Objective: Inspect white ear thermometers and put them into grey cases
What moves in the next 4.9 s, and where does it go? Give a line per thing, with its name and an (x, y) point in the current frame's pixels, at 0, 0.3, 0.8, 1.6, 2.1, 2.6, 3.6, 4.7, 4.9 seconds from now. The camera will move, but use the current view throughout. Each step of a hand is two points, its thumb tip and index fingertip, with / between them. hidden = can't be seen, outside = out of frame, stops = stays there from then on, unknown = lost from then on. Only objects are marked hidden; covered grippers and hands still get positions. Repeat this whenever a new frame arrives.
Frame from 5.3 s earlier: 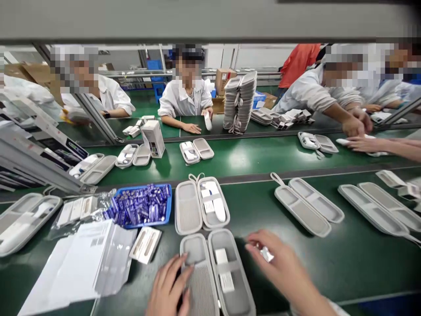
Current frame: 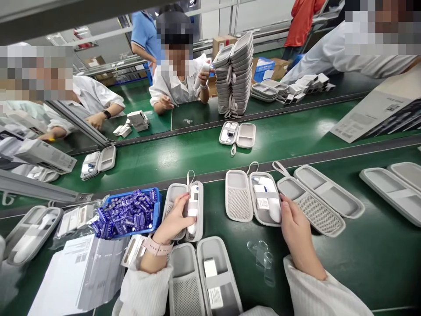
grey case with white thermometer inside: (254, 197) (245, 205) stops
white ear thermometer: (193, 209) (201, 208) (203, 210) (185, 249) (169, 302) outside (175, 274) (178, 280) (180, 282)
left hand: (193, 218)/(193, 197) (203, 210)/(193, 192) (212, 236)/(193, 198) (191, 264)/(211, 240) (148, 290)/outside (141, 293)/outside (168, 287)/(213, 281) outside/(210, 307) outside/(208, 315)
right hand: (283, 204)/(278, 195) (220, 195)/(216, 192) (196, 192)/(198, 186) (172, 202)/(183, 188) (196, 265)/(179, 267) (195, 260)/(182, 263) (197, 267)/(189, 285) (178, 265)/(156, 265) (176, 275)/(155, 273)

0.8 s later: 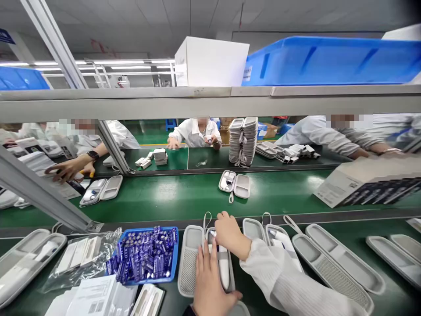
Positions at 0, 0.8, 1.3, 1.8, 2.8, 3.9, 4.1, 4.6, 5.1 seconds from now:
white ear thermometer: (222, 262) (238, 302) outside outside outside outside outside outside outside
left hand: (233, 298)/(211, 245) outside/(253, 295) outside outside outside outside outside outside outside
right hand: (215, 238)/(216, 231) (224, 246)/(228, 234) (266, 310)/(259, 307) (265, 306)/(259, 305) (263, 315)/outside (244, 313)/(213, 315) outside outside outside

